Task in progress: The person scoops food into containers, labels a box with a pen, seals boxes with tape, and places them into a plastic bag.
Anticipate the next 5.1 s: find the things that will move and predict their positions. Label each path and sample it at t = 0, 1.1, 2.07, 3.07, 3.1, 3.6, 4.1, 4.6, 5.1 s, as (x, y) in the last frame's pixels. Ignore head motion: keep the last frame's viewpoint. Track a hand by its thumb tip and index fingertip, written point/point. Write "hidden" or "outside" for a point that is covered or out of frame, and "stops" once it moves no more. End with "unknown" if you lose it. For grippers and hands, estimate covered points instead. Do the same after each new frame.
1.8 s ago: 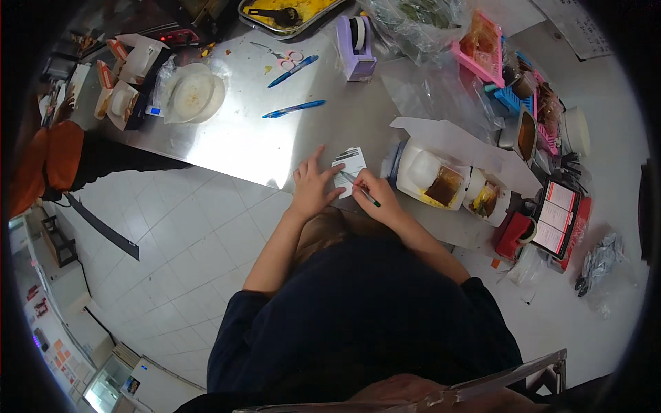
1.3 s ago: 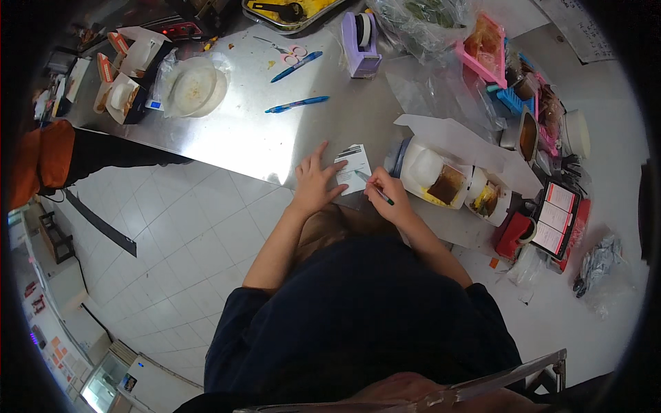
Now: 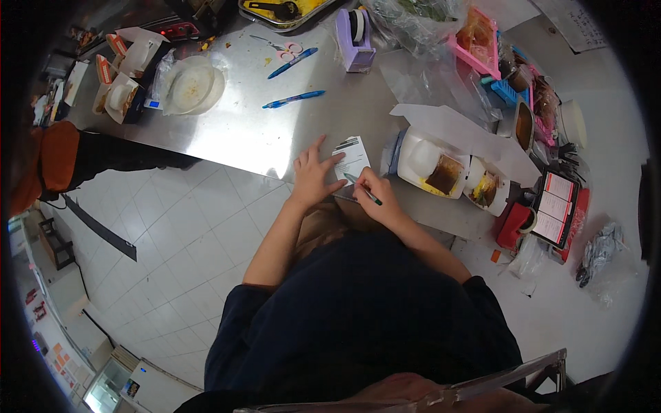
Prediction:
green pen: (364, 190) (339, 147) stops
white paper order slip: (351, 160) (341, 151) stops
orange Mang Katsu food box: (433, 165) (431, 169) (412, 177) (405, 166) (405, 166) (403, 168) (420, 183) stops
left hand: (341, 183)/(343, 156) (386, 160)/(384, 145) (376, 159)/(377, 128) (374, 174)/(365, 163) (373, 173)/(365, 162) (369, 166)/(357, 165) (380, 155)/(376, 122) (381, 198)/(392, 182) (412, 205)/(419, 186)
right hand: (358, 187)/(363, 184) (460, 194)/(462, 187) (451, 176)/(452, 160) (433, 176)/(434, 167) (433, 174)/(433, 167) (437, 168)/(435, 164) (470, 165)/(482, 146) (467, 179)/(467, 167) (465, 185)/(467, 172)

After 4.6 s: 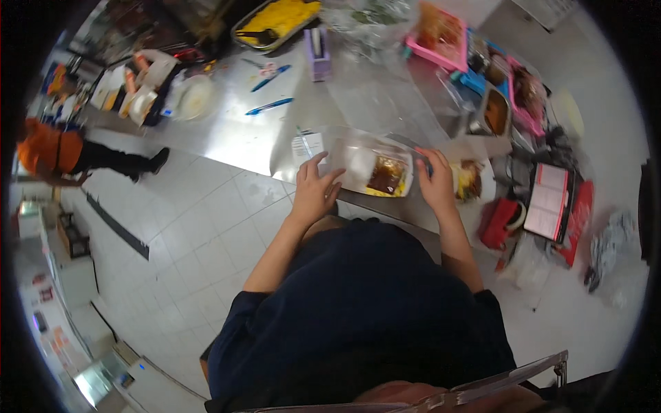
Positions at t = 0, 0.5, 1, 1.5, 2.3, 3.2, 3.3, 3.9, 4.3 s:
orange Mang Katsu food box: (374, 167) (375, 170) (373, 169) (374, 172) (368, 167) (356, 123) (364, 124) stops
orange Mang Katsu food box: (471, 179) (471, 179) (471, 179) (471, 179) (471, 179) (452, 181) (446, 188) (451, 194) (448, 196)
left hand: (335, 184)/(341, 166) (367, 191)/(371, 171) (337, 167)/(338, 156) (341, 173)/(340, 144) (347, 195)/(359, 162) (366, 157)/(349, 126) (398, 166)/(393, 124) (411, 173)/(417, 157) (411, 183)/(417, 155)
right hand: (423, 162)/(421, 150) (420, 168)/(420, 155) (403, 172)/(406, 159) (409, 175)/(413, 153) (385, 198)/(385, 163) (467, 211)/(476, 200) (449, 222)/(460, 209) (455, 209)/(469, 201) (449, 212)/(468, 194)

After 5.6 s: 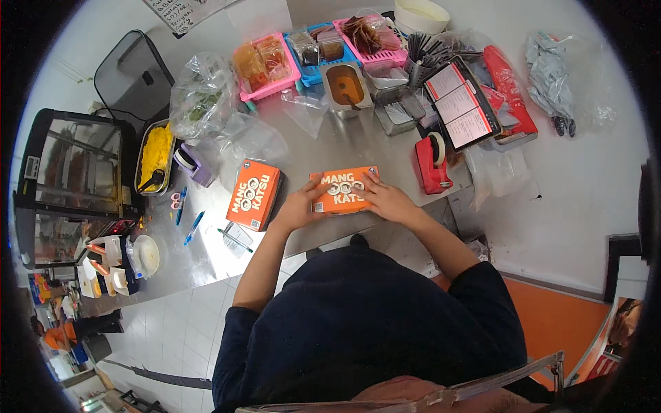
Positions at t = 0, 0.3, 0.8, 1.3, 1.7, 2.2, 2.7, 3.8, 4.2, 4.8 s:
orange Mang Katsu food box: (255, 195) (255, 195) (255, 195) (255, 195) (255, 195) (255, 195) (255, 195) (317, 186) (337, 187) (331, 191)
orange Mang Katsu food box: (344, 190) (343, 194) (335, 193) (344, 187) (351, 195) (362, 181) (348, 196) (360, 200) stops
left hand: (328, 218)/(330, 184) (331, 221)/(325, 191) (345, 219)/(326, 191) (350, 215)/(340, 186) (355, 222)/(347, 191) (364, 214)/(361, 183) (346, 206)/(328, 177) (339, 205)/(331, 170) (331, 192)/(314, 171) (221, 240)/(215, 239)
right hand: (366, 213)/(356, 187) (369, 205)/(358, 186) (445, 176)/(441, 176) (447, 191)/(445, 193) (443, 191)/(444, 193) (379, 203)/(391, 173) (437, 173)/(436, 175) (344, 195)/(351, 158) (363, 195)/(370, 167) (376, 194)/(383, 172)

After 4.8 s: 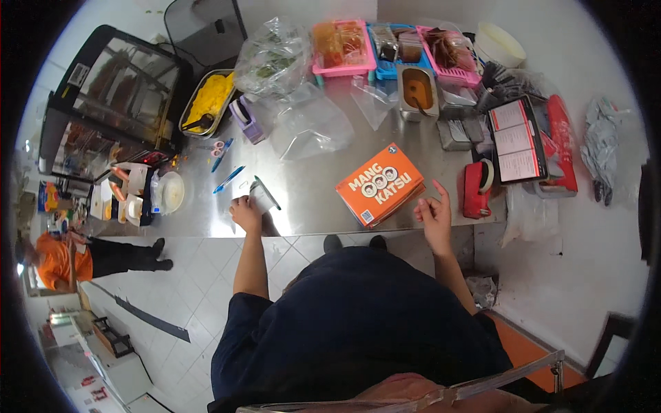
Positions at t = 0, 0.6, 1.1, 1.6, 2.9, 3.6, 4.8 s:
white paper order slip: (257, 199) (383, 199) (384, 200) (381, 198) (382, 197) (380, 198) (426, 167)
orange Mang Katsu food box: (379, 184) (380, 182) (382, 184) (382, 185) (384, 185) (382, 186) (421, 159)
left hand: (251, 200)/(245, 198) (387, 190)/(390, 174) (378, 186)/(379, 175) (375, 185)/(377, 169) (375, 184)/(374, 167) (374, 184)/(371, 161) (361, 159)/(337, 143)
right hand: (421, 199)/(433, 181) (401, 194)/(417, 173) (399, 201)/(420, 183) (458, 202)/(480, 200) (478, 214)/(475, 221) (423, 184)/(423, 174) (466, 181)/(472, 175)

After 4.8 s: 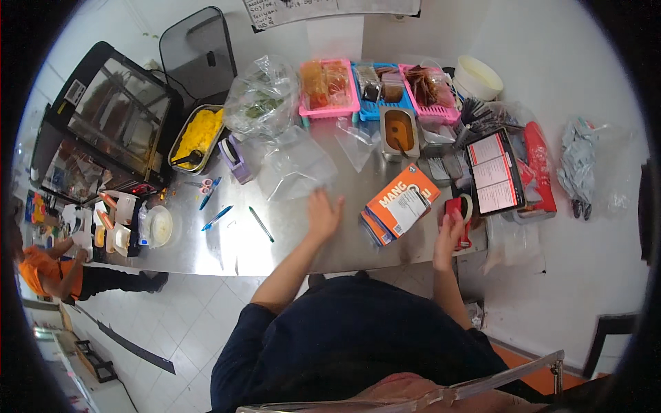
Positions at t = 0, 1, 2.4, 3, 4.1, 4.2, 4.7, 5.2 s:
clear plastic bag: (296, 165) (306, 265) (351, 230) (335, 268) (323, 258) (307, 271) (310, 259) (310, 246)
left hand: (344, 201)/(321, 185) (265, 260)/(271, 252) (339, 248)/(338, 238) (207, 257)/(216, 268) (270, 295)/(273, 288) (234, 275)/(237, 268) (249, 273)/(253, 262) (278, 261)/(272, 254)
right hand: (445, 216)/(451, 209) (343, 259)/(348, 259) (344, 240)/(339, 236) (427, 244)/(443, 236) (373, 204)/(369, 200) (362, 243)/(357, 240) (354, 221)/(349, 214) (315, 255)/(306, 244)

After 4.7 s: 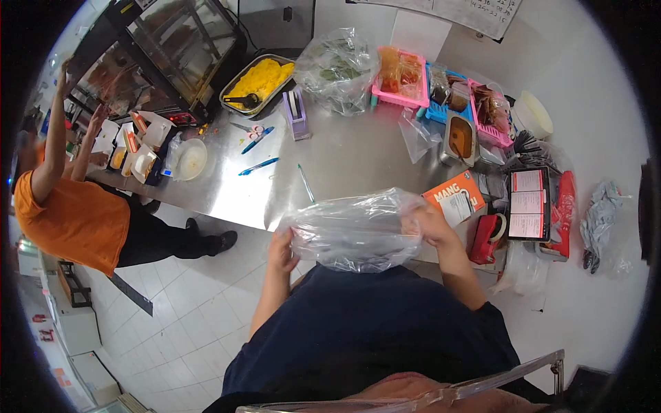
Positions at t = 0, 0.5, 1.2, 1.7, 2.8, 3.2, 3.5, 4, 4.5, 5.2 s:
white paper order slip: (458, 206) (458, 206) (458, 206) (458, 206) (458, 206) (458, 206) (448, 209) (435, 215) (352, 223) (354, 219)
orange Mang Katsu food box: (452, 200) (452, 200) (452, 200) (452, 200) (452, 200) (452, 200) (443, 199) (440, 204) (357, 214) (356, 210)
clear plastic bag: (353, 231) (345, 220) (332, 230) (335, 228) (346, 211) (348, 212) (346, 212) (346, 212) (355, 239) (356, 241)
left hand: (291, 227)/(296, 218) (313, 225)/(308, 217) (303, 226)/(296, 222) (307, 228)/(297, 221) (312, 224)/(298, 207) (379, 241)/(377, 230) (431, 202)/(425, 212) (409, 201)/(404, 197) (314, 204)/(309, 204) (330, 240)/(316, 214)
right hand: (411, 206)/(405, 199) (353, 229)/(347, 216) (490, 155)/(490, 154) (496, 127)/(498, 121) (346, 228)/(344, 223) (394, 216)/(389, 210) (455, 198)/(465, 196) (465, 211)/(475, 205) (397, 200)/(404, 199) (388, 230)/(397, 211)

